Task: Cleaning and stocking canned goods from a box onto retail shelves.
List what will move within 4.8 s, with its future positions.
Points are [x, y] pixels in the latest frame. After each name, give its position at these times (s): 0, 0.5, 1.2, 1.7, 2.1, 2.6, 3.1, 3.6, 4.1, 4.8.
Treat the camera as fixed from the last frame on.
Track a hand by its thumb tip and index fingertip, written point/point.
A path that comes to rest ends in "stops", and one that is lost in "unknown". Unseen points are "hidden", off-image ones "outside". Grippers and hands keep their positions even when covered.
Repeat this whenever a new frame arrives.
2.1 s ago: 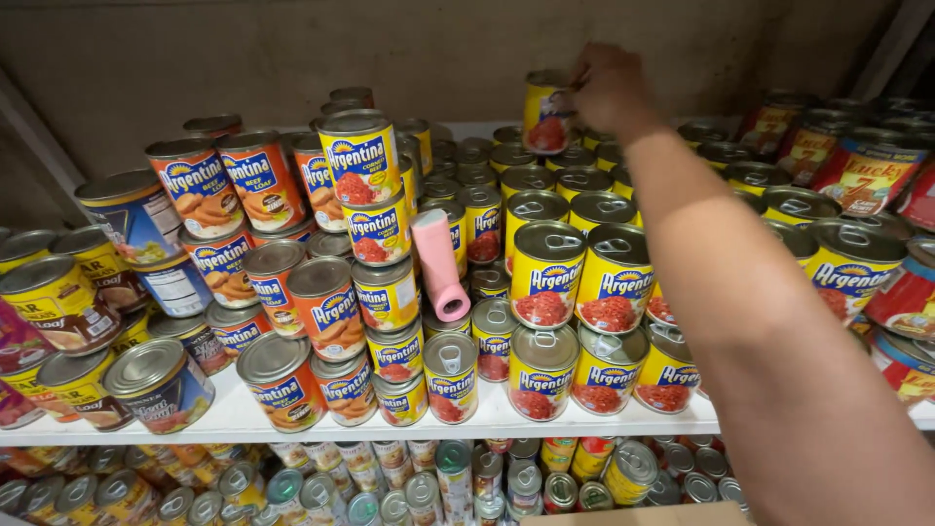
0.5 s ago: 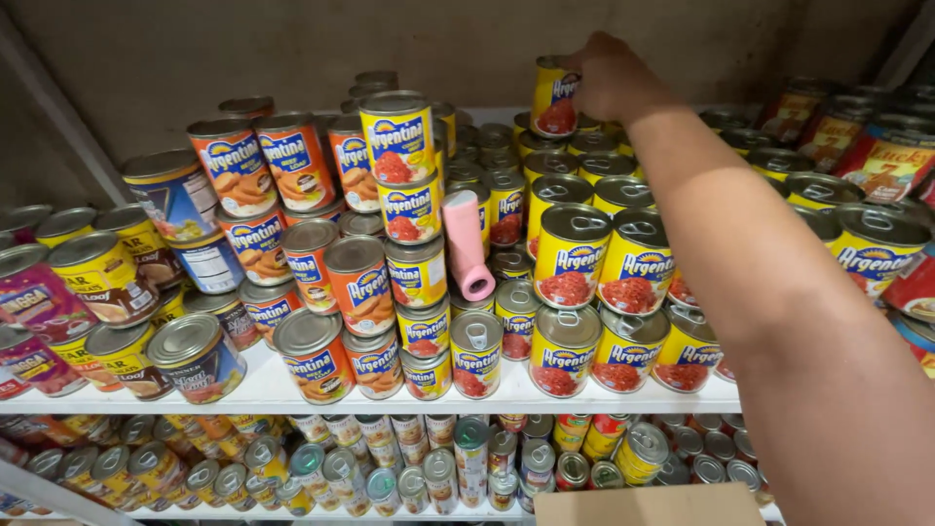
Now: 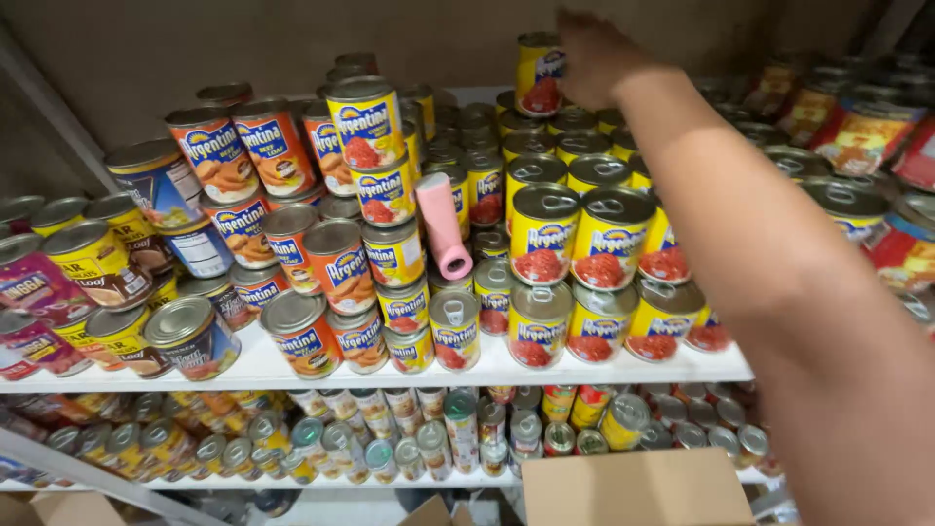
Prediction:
right hand: [566, 82]/[556, 17] outside outside outside outside outside outside outside outside outside

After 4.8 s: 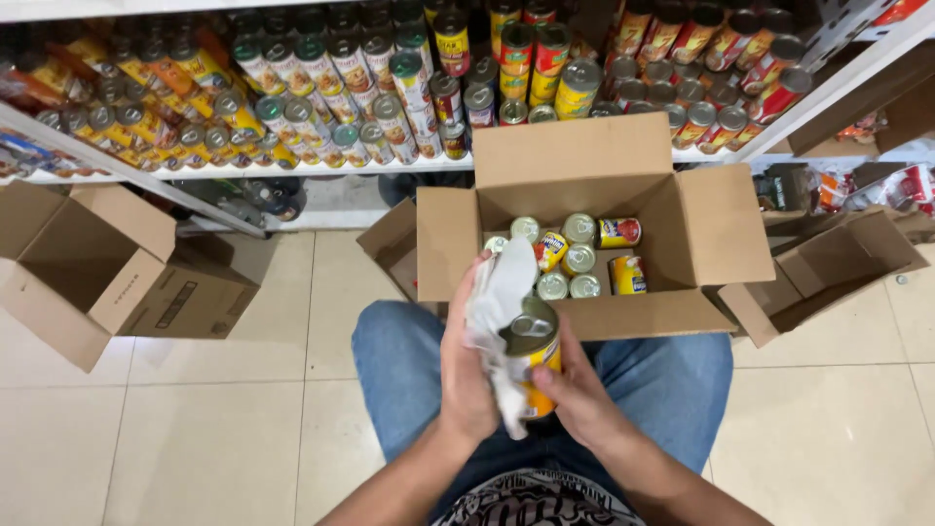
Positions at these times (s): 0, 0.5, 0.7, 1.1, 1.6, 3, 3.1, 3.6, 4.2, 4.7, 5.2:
yellow Argentina corned beef can: [533, 355] [539, 312] [530, 333] [566, 298] [562, 297] [533, 313] [541, 318] [578, 315] [576, 324] [578, 323] [564, 293]
white cloth with green scouring pad: [500, 321] [526, 343] [504, 316] [545, 329] [542, 337] [509, 329] [511, 330] [545, 326] [546, 342] [509, 318] [535, 358]
left hand: [478, 336]/[478, 266] [536, 377]/[473, 308] [491, 332]/[486, 263] [559, 367]/[498, 289] [555, 373]/[492, 292] [521, 340]/[475, 268] [519, 342]/[473, 261] [572, 361]/[526, 266] [590, 389]/[550, 274] [550, 338]/[526, 294] [537, 355]/[531, 358]
right hand: [540, 369]/[536, 305] [542, 334]/[540, 304] [545, 354]/[534, 310] [584, 313]/[564, 286] [577, 319]/[550, 275] [557, 337]/[542, 282] [569, 340]/[548, 285] [627, 283]/[562, 241] [614, 275]/[591, 231] [622, 345]/[601, 294] [553, 336]/[565, 309]

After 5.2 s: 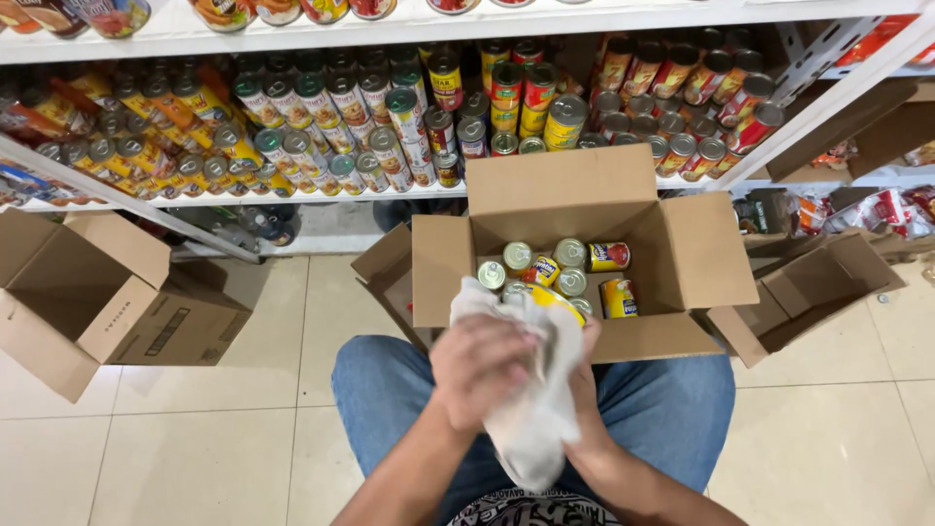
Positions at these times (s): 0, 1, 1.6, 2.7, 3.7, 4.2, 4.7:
yellow Argentina corned beef can: [557, 314] [588, 318] [600, 318] [587, 343] [564, 338] [571, 374] [585, 250]
white cloth with green scouring pad: [529, 380] [550, 332] [566, 343] [567, 401] [534, 357] [543, 371] [516, 327]
left hand: [531, 376]/[525, 380] [579, 394]/[537, 280] [574, 355]/[551, 285] [579, 404]/[545, 382] [587, 377]/[547, 288] [557, 405]/[569, 347] [546, 308]/[517, 266]
right hand: [547, 356]/[559, 329] [580, 315]/[601, 278] [616, 320]/[616, 263] [633, 337]/[596, 324] [616, 281]/[579, 247] [579, 311]/[534, 309] [648, 232]/[582, 217]

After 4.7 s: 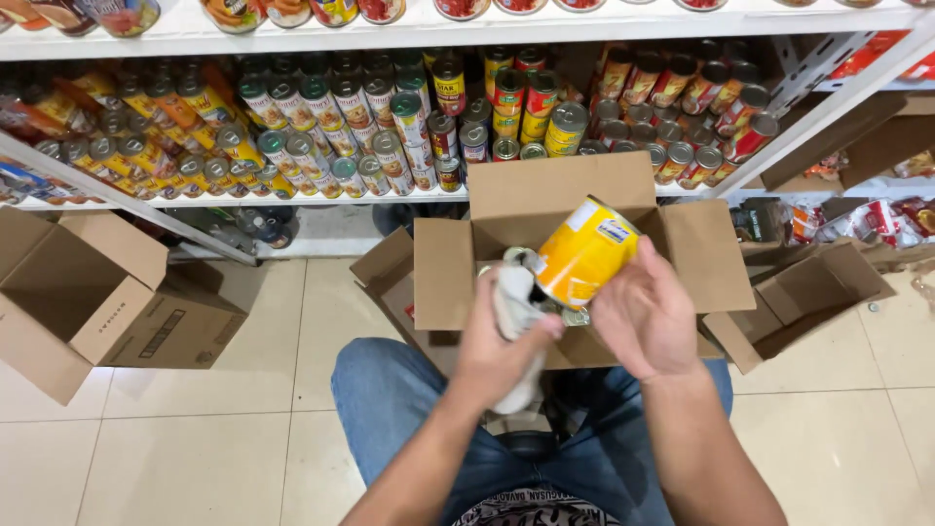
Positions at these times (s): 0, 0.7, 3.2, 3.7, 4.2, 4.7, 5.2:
yellow Argentina corned beef can: [586, 253] [520, 285] outside outside hidden hidden hidden
white cloth with green scouring pad: [516, 329] [516, 390] hidden hidden hidden [386, 314] [398, 325]
left hand: [546, 310]/[517, 268] [478, 278]/[560, 324] unknown
right hand: [648, 236]/[583, 220] [555, 290]/[533, 226] outside outside [530, 233]/[533, 230] [522, 329]/[529, 298] [530, 317]/[534, 303]

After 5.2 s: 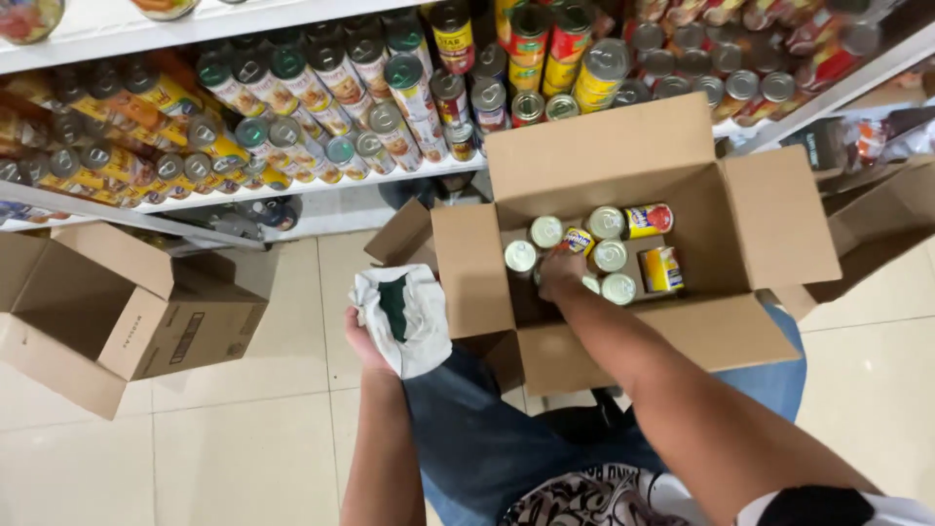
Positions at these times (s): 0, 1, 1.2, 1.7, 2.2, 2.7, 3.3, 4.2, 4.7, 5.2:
white cloth with green scouring pad: [402, 317] [456, 344] [527, 342] [634, 390] [628, 422] [670, 410] [731, 405] [748, 385] [600, 392] outside
left hand: [353, 300]/[383, 272] [410, 339]/[431, 306] [501, 336]/[489, 294] [641, 422]/[574, 337] [612, 416]/[562, 310] [667, 434]/[609, 334] [742, 454]/[679, 362] [761, 415]/[688, 311] [620, 447]/[554, 373] outside
right hand: [550, 283]/[553, 266] [614, 296]/[554, 297] [589, 327]/[549, 283] [636, 348]/[634, 272] [728, 419]/[637, 316] [793, 474]/[692, 317] [802, 426]/[748, 296] [799, 384]/[755, 315] [632, 347]/[605, 291] [425, 462]/[374, 412]

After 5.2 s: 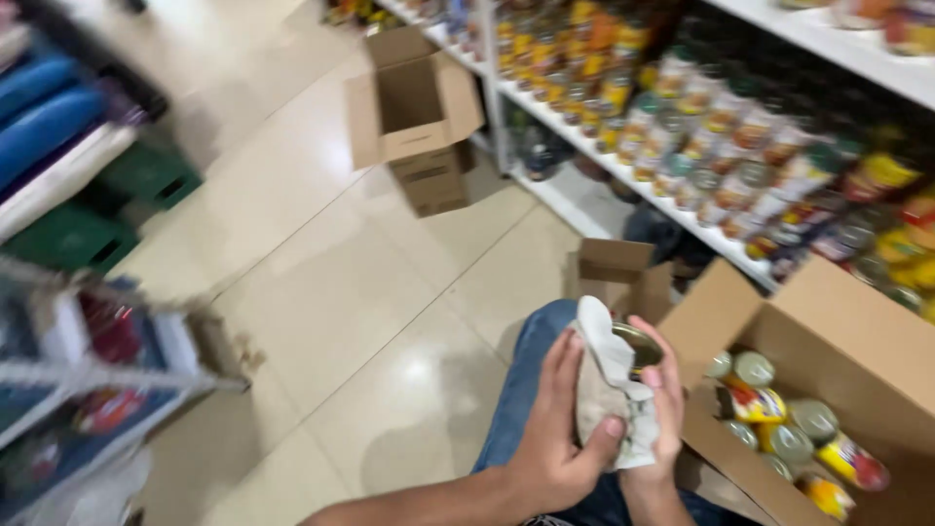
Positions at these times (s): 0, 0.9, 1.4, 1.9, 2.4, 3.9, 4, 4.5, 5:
yellow Argentina corned beef can: [633, 358] [809, 433] outside outside outside [840, 452] [815, 444] [823, 469] [796, 455]
white cloth with green scouring pad: [609, 387] [783, 503] outside outside outside [759, 423] [761, 461] [734, 383] [700, 394]
left hand: [614, 420]/[577, 337] outside/[736, 412] [918, 523]/[890, 398] outside outside [768, 497]/[726, 386] outside/[734, 415] [728, 448]/[699, 352] [691, 434]/[690, 360]
right hand: [661, 380]/[635, 325] [841, 484]/[777, 405] outside outside outside [886, 510]/[923, 487] [883, 496]/[883, 459] [870, 514]/[887, 490] [868, 510]/[881, 474]

